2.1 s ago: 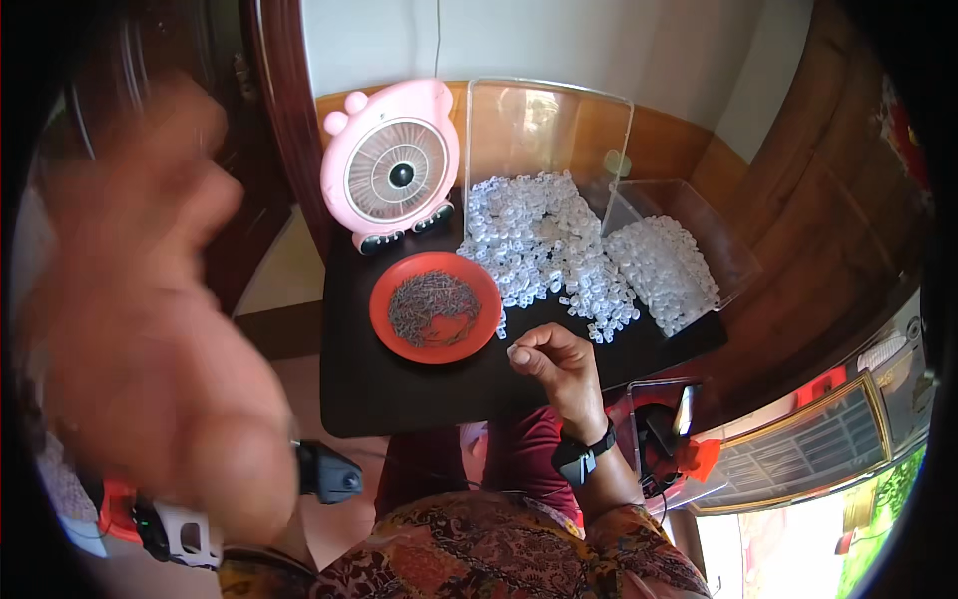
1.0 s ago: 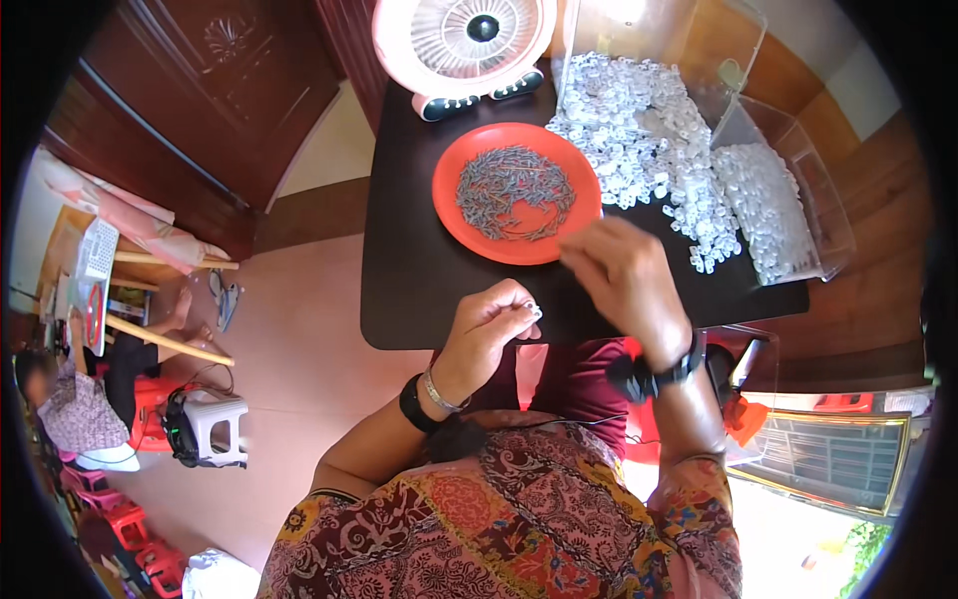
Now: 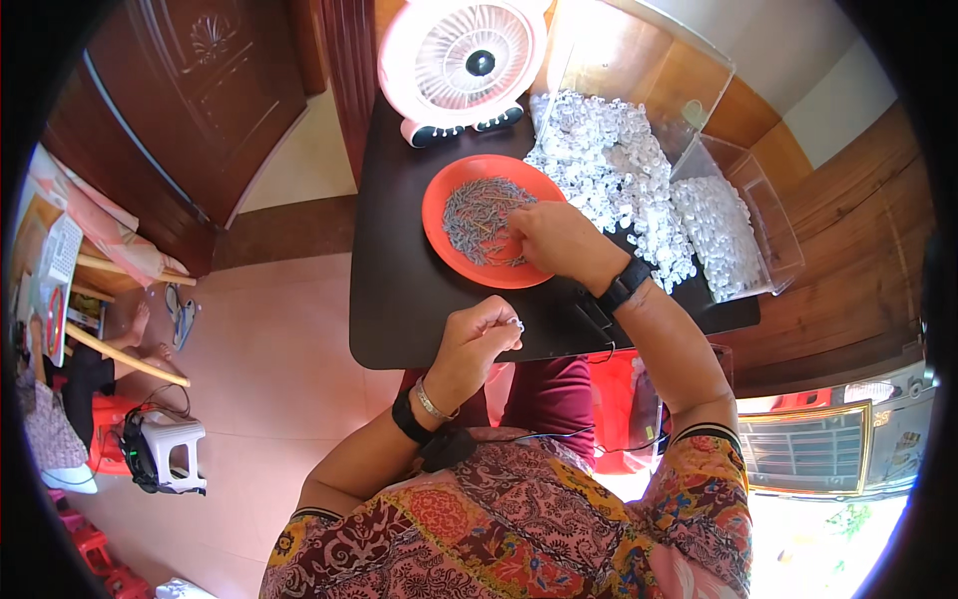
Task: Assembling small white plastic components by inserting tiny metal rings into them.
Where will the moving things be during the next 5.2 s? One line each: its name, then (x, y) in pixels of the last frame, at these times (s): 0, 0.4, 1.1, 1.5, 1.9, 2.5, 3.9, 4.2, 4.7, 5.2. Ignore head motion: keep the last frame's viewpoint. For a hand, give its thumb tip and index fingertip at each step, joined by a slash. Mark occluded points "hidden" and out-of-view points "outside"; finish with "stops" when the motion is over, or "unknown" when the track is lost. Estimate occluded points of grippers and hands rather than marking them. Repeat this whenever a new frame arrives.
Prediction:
white plastic base piece: (518, 325) (512, 317) (528, 336) (531, 340) (533, 349) (530, 321) (553, 334) (550, 339) stops
small metal pin: hidden (523, 254) (538, 338) (539, 340) (541, 347) (536, 315) (557, 329) (553, 334) hidden hidden
white plastic cover piece: hidden hidden hidden hidden hidden hidden (572, 325) (567, 327) (555, 335) (554, 343)
left hand: (514, 327)/(516, 334) (509, 321)/(510, 329) (526, 340)/(522, 351) (534, 341)/(522, 355) (535, 352)/(519, 364) (527, 322)/(525, 335) (554, 336)/(545, 348) (552, 340)/(537, 353) (549, 342)/(540, 358) (547, 333)/(549, 353)
right hand: (526, 238)/(521, 233) (535, 246)/(535, 244) (544, 328)/(538, 336) (545, 333)/(542, 339) (547, 344)/(549, 345) (596, 270)/(598, 268) (583, 332)/(573, 315) (575, 336)/(569, 320) (564, 346)/(559, 330) (554, 362)/(560, 336)

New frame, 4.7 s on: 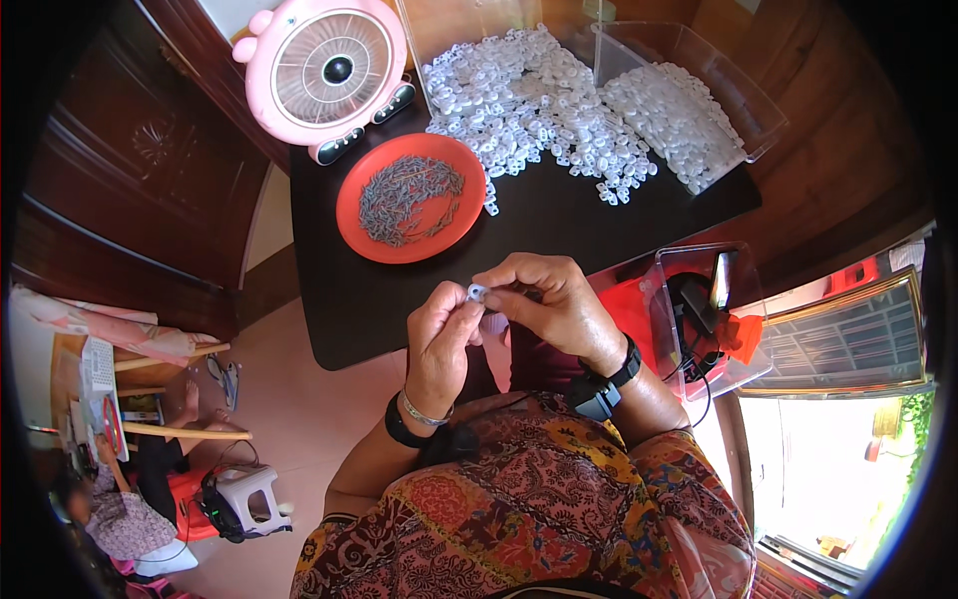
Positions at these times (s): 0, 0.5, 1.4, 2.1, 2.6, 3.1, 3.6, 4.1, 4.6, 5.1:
white plastic base piece: (474, 299) (477, 305) (481, 301) (473, 307) (482, 314) (488, 330) (494, 331) (682, 45) hidden hidden
white plastic cover piece: (477, 292) (478, 300) (482, 298) (474, 304) (482, 311) (488, 327) (494, 330) (682, 45) hidden hidden
left hand: (475, 301)/(475, 319) (465, 293)/(482, 312) (469, 294)/(475, 309) (463, 306)/(468, 323) (468, 310)/(466, 332) (471, 326)/(470, 350) (477, 328)/(471, 358) (459, 317)/(468, 340) (436, 317)/(444, 337) (431, 308)/(447, 317)
right hand: (491, 300)/(480, 286) (485, 320)/(477, 292) (490, 309)/(486, 291) (487, 319)/(479, 295) (485, 333)/(473, 299) (488, 348)/(483, 324) (492, 348)/(491, 327) (685, 54)/(689, 32) (540, 150)/(545, 150) (482, 203)/(474, 199)

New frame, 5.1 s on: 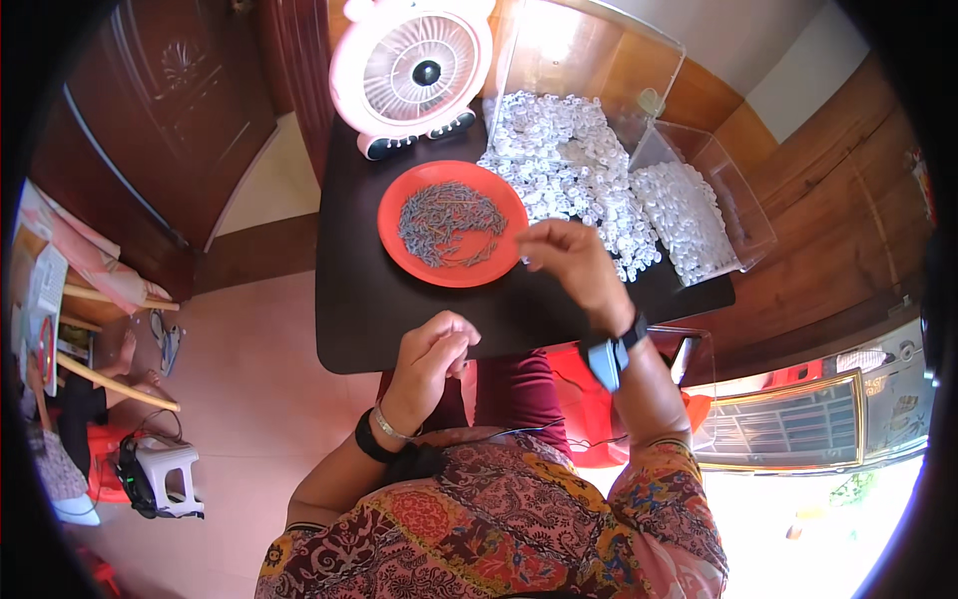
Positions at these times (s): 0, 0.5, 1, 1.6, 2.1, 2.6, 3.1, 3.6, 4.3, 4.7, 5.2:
orange plate of metal pins: (452, 223) (452, 223) (454, 226) (469, 258) stops
white plastic base piece: (525, 259) (475, 323) (456, 323) (461, 326) (461, 325) (458, 325) (468, 332) (480, 345) stops
small metal pin: hidden hidden hidden hidden hidden hidden (480, 327) (489, 340) stops
left hand: (462, 334)/(471, 346) (463, 323)/(475, 342) (450, 323)/(453, 335) (456, 329)/(459, 341) (456, 329)/(457, 339) (455, 327)/(457, 339) (462, 334)/(464, 347) (476, 347)/(476, 360) (481, 353)/(476, 364) stops
right hand: (526, 250)/(517, 244) (483, 331)/(485, 327) (472, 240)/(451, 219) (500, 263)/(494, 254) (495, 271)/(498, 264) (491, 266)/(502, 272) (499, 329)/(495, 323) (501, 340)/(493, 338) (495, 344)/(492, 344) (499, 343)/(496, 344) (502, 343)/(499, 341)

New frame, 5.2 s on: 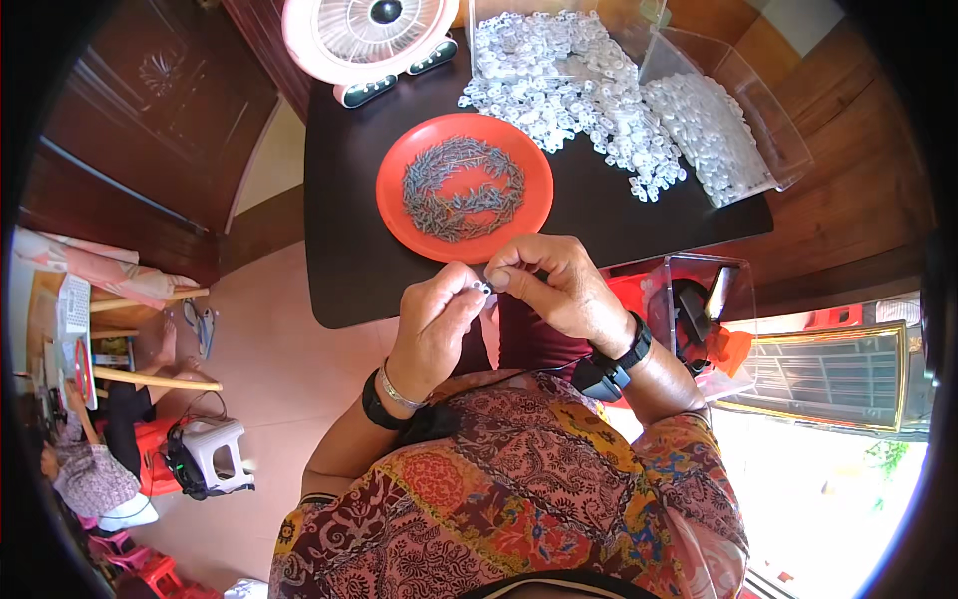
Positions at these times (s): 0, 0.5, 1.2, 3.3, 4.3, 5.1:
white plastic base piece: (482, 288) (488, 291) (471, 290) (453, 277) hidden (453, 280)
small metal pin: (488, 280) (489, 287) (478, 282) (458, 269) hidden (459, 272)
left hand: (477, 292)/(473, 304) (481, 295)/(478, 305) (466, 290)/(465, 306) (447, 277)/(449, 292) unknown
right hand: (499, 279)/(496, 277) (500, 282)/(502, 283) (571, 209)/(572, 205) (605, 155)/(607, 156) (639, 164)/(642, 159) (633, 150)/(630, 146)

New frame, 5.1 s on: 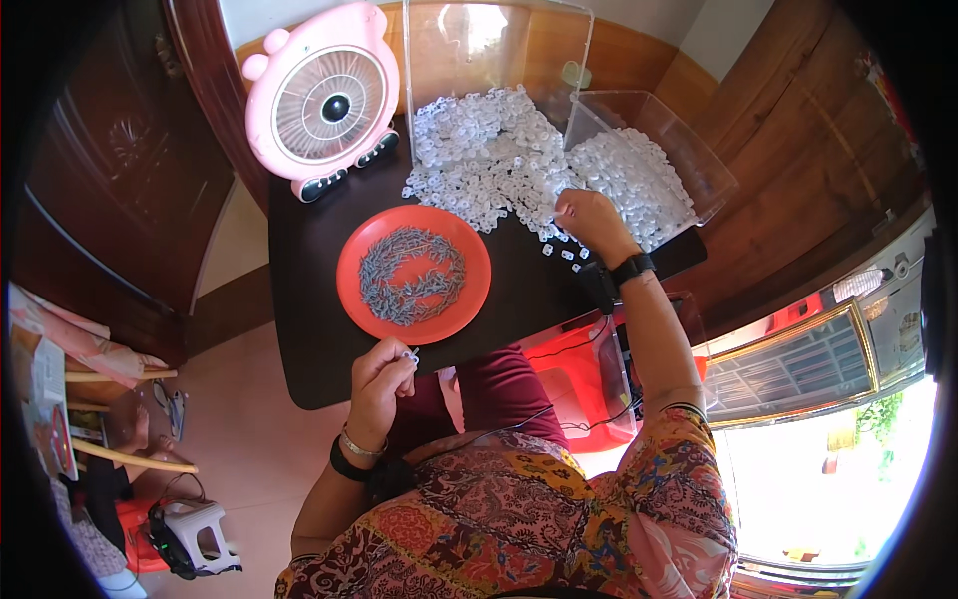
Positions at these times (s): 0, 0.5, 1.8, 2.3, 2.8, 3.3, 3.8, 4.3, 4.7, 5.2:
white plastic base piece: (412, 358) (436, 331) (467, 272) (461, 295) (458, 293) (453, 286) (457, 300) (457, 304) stops
small metal pin: (416, 350) (442, 323) hidden (465, 286) (464, 289) (463, 291) (462, 293) (459, 298) hidden hidden
white plastic cover piece: hidden (507, 258) (476, 268) (483, 275) (468, 289) (459, 283) (472, 281) (468, 287) (463, 293) (464, 301)
left hand: (406, 358)/(410, 371) (433, 331)/(435, 346) (459, 272)/(469, 286) (453, 291)/(452, 308) (453, 291)/(454, 309) (448, 286)/(456, 303) (452, 300)/(446, 319) (453, 303)/(447, 323) (454, 301)/(451, 320) (457, 299)/(463, 317)
right hand: (564, 215)/(561, 211) (513, 265)/(504, 244) (485, 275)/(477, 258) (494, 276)/(487, 270) (477, 299)/(466, 276) (473, 284)/(468, 275) (485, 285)/(477, 271) (479, 292)/(473, 280) (470, 310)/(466, 289) (466, 326)/(467, 292)

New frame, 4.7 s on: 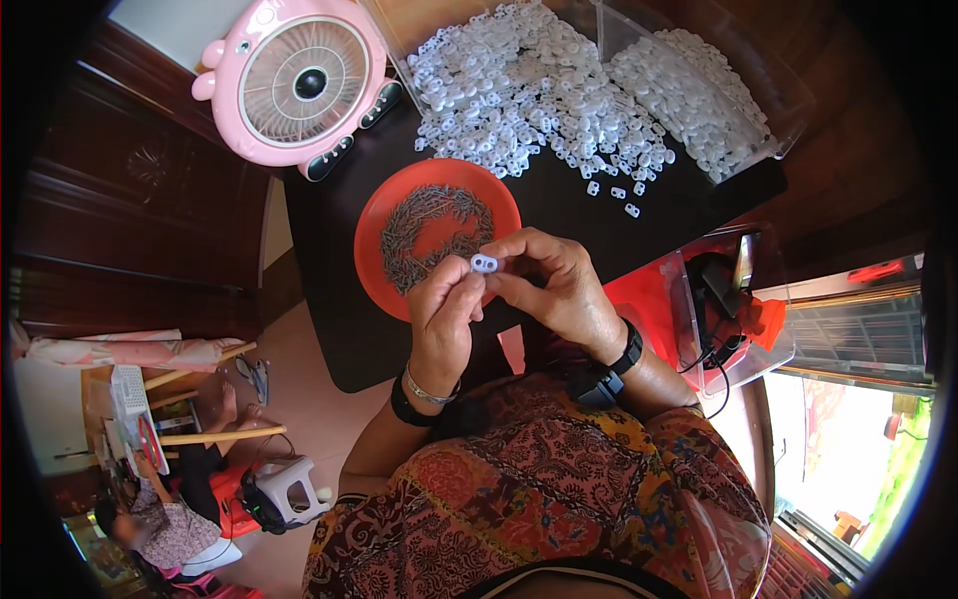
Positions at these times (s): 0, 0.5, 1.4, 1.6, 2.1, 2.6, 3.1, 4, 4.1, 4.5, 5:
white plastic cover piece: (484, 264) (486, 273) (489, 282) (490, 284) hidden hidden hidden hidden hidden hidden hidden
white plastic base piece: hidden hidden hidden hidden hidden hidden (542, 135) (430, 299) (426, 303) (402, 309) (411, 305)
left hand: (475, 273)/(476, 293) (479, 271)/(489, 288) (466, 279)/(479, 301) (467, 277)/(484, 295) (430, 282)/(455, 289) unknown
right hand: (494, 282)/(486, 259) (491, 301)/(486, 264) (482, 304)/(479, 278) (486, 300)/(481, 270) (651, 53)/(659, 35) (538, 138)/(539, 141) (541, 136)/(540, 135) (448, 303)/(447, 295) (450, 293)/(448, 280) (464, 245)/(464, 233) (457, 235)/(454, 229)

